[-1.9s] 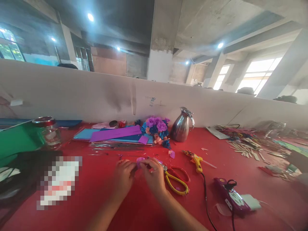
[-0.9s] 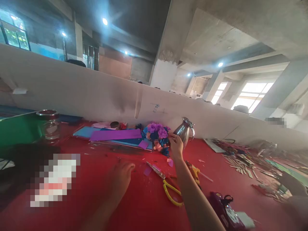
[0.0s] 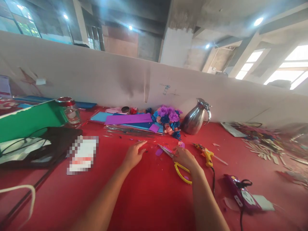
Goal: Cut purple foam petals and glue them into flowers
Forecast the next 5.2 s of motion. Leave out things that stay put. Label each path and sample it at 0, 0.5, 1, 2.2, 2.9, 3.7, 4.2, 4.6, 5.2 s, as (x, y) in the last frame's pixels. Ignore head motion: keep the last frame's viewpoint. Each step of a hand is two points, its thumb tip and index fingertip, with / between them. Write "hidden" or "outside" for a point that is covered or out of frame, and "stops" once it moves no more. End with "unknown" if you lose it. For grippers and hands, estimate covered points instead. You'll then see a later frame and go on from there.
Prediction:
yellow and red handled scissors: (176, 163) (178, 161) (184, 157) (187, 161) (187, 161) (187, 161) (187, 161) (185, 162) (187, 156)
small purple foam piece: (159, 152) (159, 152) (161, 152) (159, 149) (156, 151) (158, 152) (153, 150) (146, 147) (142, 145)
left hand: (142, 149)/(146, 141) (151, 154)/(154, 151) (158, 153)/(160, 151) (163, 153)/(162, 149) (157, 153)/(157, 151) (156, 149)/(156, 146) (156, 150)/(154, 149) (150, 147)/(148, 144) (143, 144)/(140, 143)
right hand: (175, 157)/(173, 151) (176, 157)/(176, 151) (181, 153)/(183, 152) (167, 148)/(165, 148) (162, 155)/(162, 153) (162, 152)/(161, 153) (157, 156)/(157, 158) (187, 166)/(184, 161) (183, 165)/(185, 151)

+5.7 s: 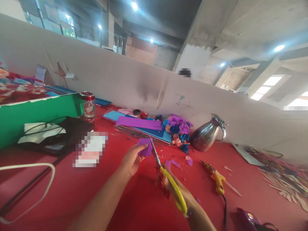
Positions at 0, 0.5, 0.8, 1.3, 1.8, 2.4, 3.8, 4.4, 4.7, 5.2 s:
yellow and red handled scissors: (164, 172) (166, 174) (167, 175) (167, 175) (167, 176) (166, 178) (166, 179) (167, 180) stops
small purple foam piece: (145, 147) (149, 150) (149, 151) (149, 151) (149, 150) (148, 150) (145, 150) (146, 152) (145, 152) (148, 155)
left hand: (148, 146)/(147, 143) (154, 149)/(153, 148) (154, 149)/(153, 148) (154, 150)/(153, 148) (151, 147)/(150, 146) (149, 145)/(149, 145) (149, 147)/(150, 146) (150, 150)/(151, 149) (150, 150)/(150, 147) (153, 152)/(153, 150)
right hand: (164, 180)/(156, 172) (165, 177)/(158, 172) (164, 176)/(159, 173) (164, 176)/(159, 173) (163, 179)/(160, 175) (160, 180)/(158, 175) (160, 184)/(160, 177) (160, 182)/(160, 180) (160, 183)/(160, 182) (162, 181)/(161, 182)

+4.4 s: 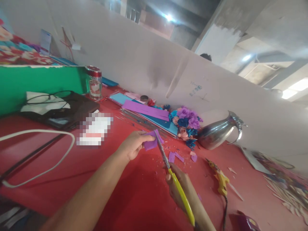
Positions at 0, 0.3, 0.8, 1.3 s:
yellow and red handled scissors: (171, 173) (171, 172) (173, 173) (179, 165)
right hand: (164, 174)/(162, 170) (163, 174)/(162, 172) (166, 173)/(164, 172) (174, 163)/(168, 163)

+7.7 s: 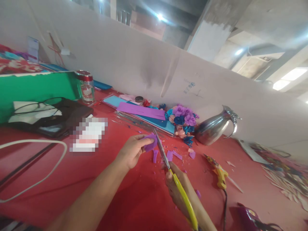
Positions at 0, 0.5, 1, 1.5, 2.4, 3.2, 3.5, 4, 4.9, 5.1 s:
yellow and red handled scissors: (172, 173) (176, 167) (180, 160) (175, 173) (183, 184) (174, 175) (177, 161) (169, 170) stops
small purple foam piece: (150, 142) (149, 145) (148, 152) (157, 156) (170, 151) (152, 142) (148, 139) (151, 138) stops
left hand: (155, 140)/(154, 139) (154, 144)/(154, 142) (151, 151)/(154, 141) (160, 155)/(164, 137) (162, 141)/(160, 148) (158, 146)/(156, 141) (152, 139)/(151, 136) (158, 141)/(156, 138) stops
right hand: (166, 170)/(161, 169) (169, 166)/(170, 165) (175, 159)/(177, 155) (176, 165)/(175, 158) (176, 156)/(171, 157) (183, 184)/(178, 169) (179, 168)/(176, 153) (165, 174)/(171, 156) (164, 174)/(168, 158) (165, 175)/(167, 160)

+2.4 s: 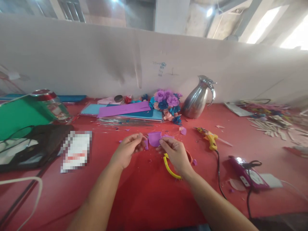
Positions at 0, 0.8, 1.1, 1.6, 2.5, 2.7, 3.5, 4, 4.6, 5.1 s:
yellow and red handled scissors: (172, 162) (169, 157) (166, 145) (159, 155) (158, 155) (158, 156) (169, 142) (171, 144) (167, 147) (160, 152)
small purple foam piece: (154, 139) (137, 137) (131, 136) (130, 135) (131, 136) (131, 136) (145, 144) (152, 150) (145, 138) (138, 138)
left hand: (144, 133)/(146, 140) (142, 138)/(141, 134) (135, 134)/(133, 132) (137, 135)/(135, 133) (136, 134)/(136, 132) (136, 134)/(136, 132) (150, 144)/(150, 142) (157, 152)/(156, 138) (145, 136)/(145, 135) (140, 133)/(139, 132)
right hand: (160, 141)/(158, 143) (178, 161)/(171, 150) (169, 150)/(164, 138) (156, 160)/(157, 143) (155, 160)/(155, 145) (155, 161)/(155, 147) (161, 147)/(162, 140) (160, 150)/(162, 142) (158, 152)/(162, 140) (156, 153)/(157, 145)

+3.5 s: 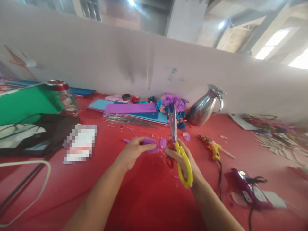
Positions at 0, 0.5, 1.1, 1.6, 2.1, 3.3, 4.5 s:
yellow and red handled scissors: (177, 146) (179, 148) (173, 151) (166, 155) (165, 157) (191, 157) (195, 155)
small purple foam piece: (151, 145) (157, 152) (151, 139) (145, 138) (146, 138) (151, 140) (161, 147)
left hand: (156, 146)/(156, 144) (163, 155)/(162, 141) (152, 137)/(152, 136) (148, 134)/(147, 133) (148, 134)/(146, 131) (149, 134)/(152, 136) (158, 143)/(157, 141)
right hand: (167, 150)/(168, 144) (166, 153)/(168, 146) (162, 154)/(168, 144) (160, 155)/(162, 147) (158, 156)/(160, 149) (191, 153)/(190, 147) (166, 144)/(165, 149)

